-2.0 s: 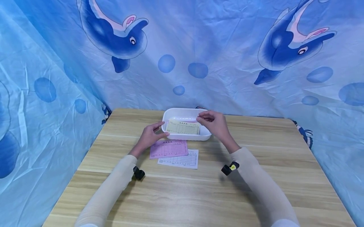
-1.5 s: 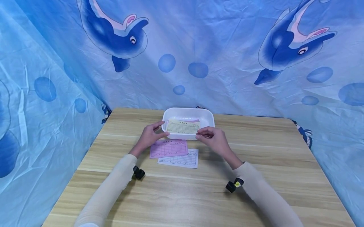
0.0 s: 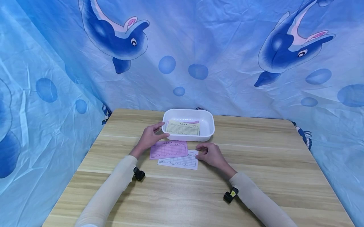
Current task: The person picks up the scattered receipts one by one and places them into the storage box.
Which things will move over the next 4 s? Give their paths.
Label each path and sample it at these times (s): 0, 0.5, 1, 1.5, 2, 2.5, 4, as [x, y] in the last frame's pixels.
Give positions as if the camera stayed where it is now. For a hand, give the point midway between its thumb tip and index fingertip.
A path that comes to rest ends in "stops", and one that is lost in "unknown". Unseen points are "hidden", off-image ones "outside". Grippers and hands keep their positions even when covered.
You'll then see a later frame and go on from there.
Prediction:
white receipt: [179, 160] [179, 160] [179, 160] [180, 159] [181, 159] [183, 159] [211, 157]
right hand: [193, 154] [193, 154] [193, 155] [193, 155] [193, 153] [196, 151] [221, 143]

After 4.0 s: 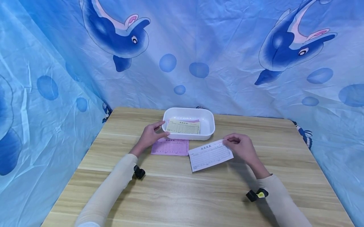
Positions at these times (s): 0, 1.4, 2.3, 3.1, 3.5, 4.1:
white receipt: [211, 155] [199, 122] [187, 117] [183, 123] [183, 124] [183, 127]
right hand: [221, 142] [215, 116] [199, 110] [193, 115] [192, 116] [193, 112]

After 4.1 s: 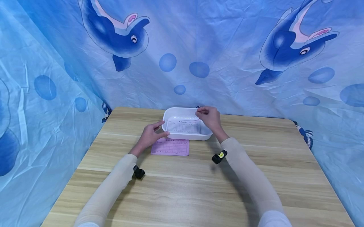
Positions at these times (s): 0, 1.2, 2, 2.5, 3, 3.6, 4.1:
pink receipt: [170, 147] [170, 147] [170, 147] [170, 150] [171, 151] [171, 152] [171, 155]
right hand: [193, 112] [188, 142] [183, 150] [184, 155] [185, 148] stops

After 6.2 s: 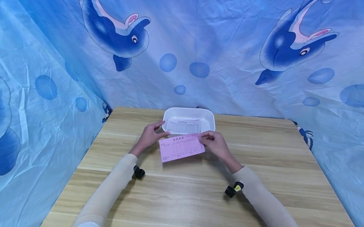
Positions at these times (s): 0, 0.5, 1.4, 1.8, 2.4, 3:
pink receipt: [181, 147] [182, 134] [188, 113] [189, 113] [185, 119] hidden
right hand: [196, 139] [198, 129] [203, 110] [202, 110] [196, 114] unknown

